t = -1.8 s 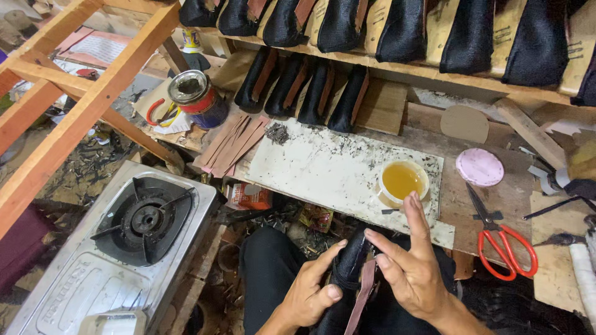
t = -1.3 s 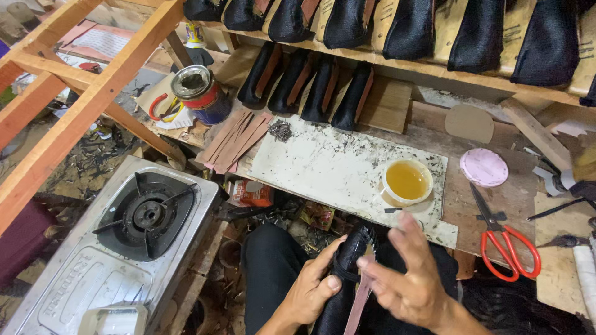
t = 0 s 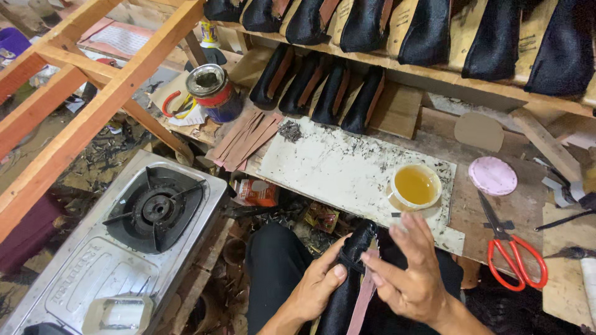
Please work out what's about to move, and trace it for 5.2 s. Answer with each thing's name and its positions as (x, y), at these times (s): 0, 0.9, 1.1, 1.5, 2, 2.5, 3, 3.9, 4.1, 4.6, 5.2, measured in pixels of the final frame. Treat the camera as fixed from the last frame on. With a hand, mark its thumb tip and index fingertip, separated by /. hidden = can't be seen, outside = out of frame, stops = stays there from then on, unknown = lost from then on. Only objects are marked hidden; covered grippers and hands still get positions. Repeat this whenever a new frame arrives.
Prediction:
black shoe with pink sole strip: (352, 284) (343, 281) (358, 285) (364, 288) (359, 291) (337, 274) (321, 277) (356, 283) (359, 286) (356, 285) (342, 276)
left hand: (344, 267)/(353, 238) (322, 275)/(334, 236) (338, 285)/(349, 242) (348, 290)/(357, 243) (344, 290)/(352, 244) (312, 246)/(332, 232) (296, 259)/(317, 248) (336, 281)/(348, 249) (337, 280)/(353, 251) (336, 273)/(353, 248) (321, 259)/(339, 247)
right hand: (373, 271)/(363, 257) (416, 206)/(427, 214) (405, 253)/(390, 238) (396, 256)/(382, 240) (382, 262)/(375, 244) (378, 254)/(376, 242) (411, 213)/(427, 194) (377, 268)/(366, 244) (381, 266)/(369, 248) (376, 281)/(364, 268) (388, 258)/(384, 243)

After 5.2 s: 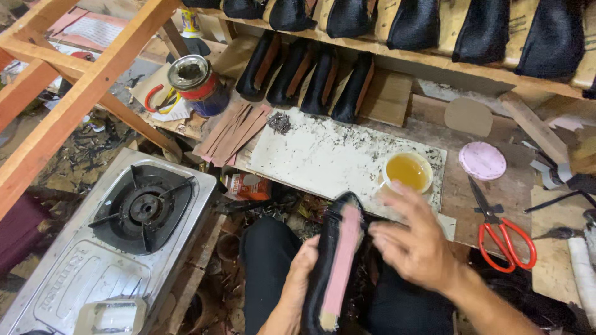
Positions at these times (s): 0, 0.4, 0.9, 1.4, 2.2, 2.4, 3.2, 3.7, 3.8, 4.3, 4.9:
black shoe with pink sole strip: (335, 265) (331, 265) (339, 256) (350, 256) (352, 263) (350, 258) (339, 254) (348, 249) (347, 248) (329, 241) (328, 239)
left hand: (313, 250)/(331, 236) (311, 261)/(318, 238) (323, 259)/(327, 224) (332, 261)/(339, 223) (341, 277)/(339, 233) (346, 277)/(336, 231) (319, 255)/(326, 228) (331, 255)/(336, 222) (331, 254)/(334, 221) (310, 252)/(315, 220) (307, 252)/(310, 220)
right hand: (380, 244)/(375, 230) (397, 203)/(411, 182) (405, 197)/(415, 197) (364, 265)/(351, 242) (375, 245)/(364, 230) (375, 245)/(367, 228) (401, 203)/(408, 206) (363, 265)/(353, 243) (361, 273)/(351, 253) (373, 253)/(371, 237) (404, 201)/(407, 207)

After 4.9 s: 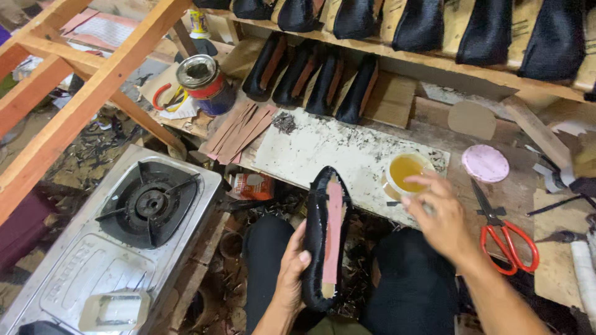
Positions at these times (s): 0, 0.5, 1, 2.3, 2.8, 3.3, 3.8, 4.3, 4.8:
black shoe with pink sole strip: (327, 239) (349, 239) (350, 239) (341, 230) (346, 243) (345, 246) (345, 246) (341, 238) (344, 244)
left hand: (306, 252)/(309, 220) (327, 256)/(331, 218) (331, 253)/(335, 217) (321, 237)/(329, 207) (328, 244)/(337, 218) (326, 243)/(341, 221) (322, 242)/(345, 221) (321, 245)/(328, 217) (320, 259)/(330, 224)
right hand: (404, 202)/(407, 208) (356, 287)/(347, 254) (358, 294)/(347, 270) (343, 308)/(330, 279) (348, 291)/(333, 273) (344, 299)/(331, 283) (351, 304)/(335, 292) (348, 301)/(335, 284) (351, 281)/(340, 263)

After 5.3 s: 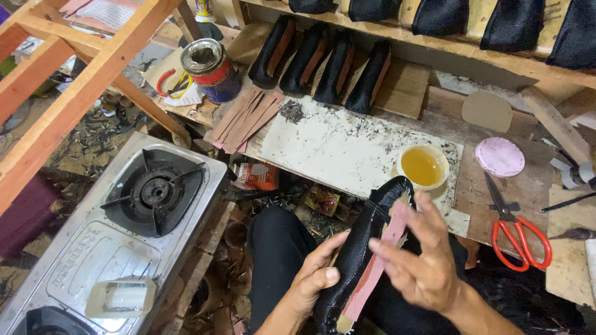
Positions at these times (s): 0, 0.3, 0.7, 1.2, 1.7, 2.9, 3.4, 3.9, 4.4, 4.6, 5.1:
black shoe with pink sole strip: (364, 258) (367, 262) (332, 222) (332, 232) (344, 252) (363, 252) (365, 253) (362, 250) (344, 249) (345, 246) (356, 243)
left hand: (334, 271)/(355, 233) (336, 278)/(357, 239) (318, 248)/(320, 201) (286, 227)/(330, 217) (307, 243)/(336, 226) (341, 242)/(356, 219) (344, 249)/(358, 224) (341, 248)/(351, 222) (319, 240)/(338, 220) (319, 239)/(337, 219) (333, 242)/(349, 215)
right hand: (386, 259)/(374, 244) (393, 244)/(383, 225) (359, 320)/(385, 232) (398, 273)/(419, 199) (409, 187)/(429, 162) (387, 233)/(381, 201) (391, 226)/(384, 210) (399, 221)/(394, 204) (415, 184)/(427, 169) (424, 185)/(426, 194) (391, 215)/(388, 188)

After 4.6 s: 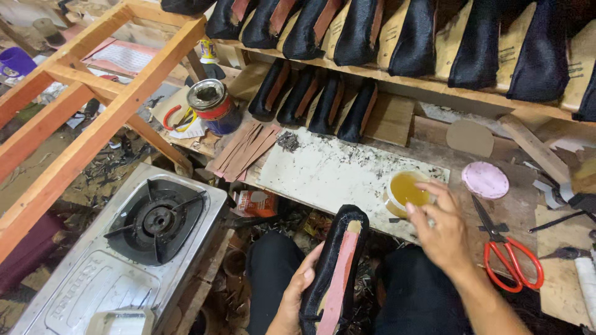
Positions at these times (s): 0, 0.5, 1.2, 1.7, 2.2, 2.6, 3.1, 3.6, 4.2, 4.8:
black shoe with pink sole strip: (334, 273) (345, 269) (345, 272) (345, 273) (345, 274) (339, 276) (329, 272) (344, 267) (346, 266) (333, 269)
left hand: (309, 266)/(328, 245) (322, 268)/(338, 241) (325, 279)/(336, 247) (325, 280)/(335, 250) (320, 276)/(335, 250) (315, 269)/(336, 246) (304, 265)/(322, 242) (319, 269)/(332, 239) (322, 268)/(334, 238) (307, 266)/(319, 239)
right hand: (408, 211)/(411, 218) (374, 239)/(370, 214) (368, 245)/(363, 227) (370, 242)/(369, 224) (366, 245)/(364, 225) (367, 243)/(365, 224) (396, 214)/(410, 194) (359, 290)/(350, 262) (357, 290)/(345, 268) (390, 215)/(405, 189)

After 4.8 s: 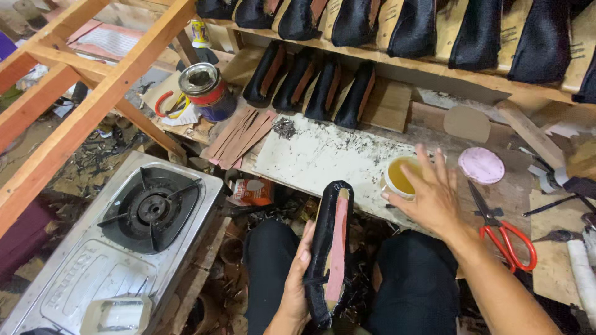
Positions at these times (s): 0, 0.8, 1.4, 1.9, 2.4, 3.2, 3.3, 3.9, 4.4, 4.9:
black shoe with pink sole strip: (331, 253) (341, 240) (343, 247) (351, 255) (330, 255) (345, 241) (344, 242) (346, 246) (349, 244) (343, 246)
left hand: (304, 250)/(317, 224) (315, 238)/(327, 212) (317, 249)/(331, 218) (318, 266)/(340, 230) (300, 249)/(321, 224) (320, 235)/(342, 209) (319, 233)/(341, 208) (326, 234)/(345, 211) (330, 231)/(352, 209) (319, 227)/(346, 217)
right hand: (388, 199)/(403, 173) (341, 275)/(331, 246) (346, 271)/(336, 255) (376, 223)/(369, 210) (392, 200)/(405, 177) (344, 283)/(333, 253) (345, 291)/(333, 267) (351, 272)/(339, 253) (349, 292)/(337, 275) (381, 228)/(380, 212)

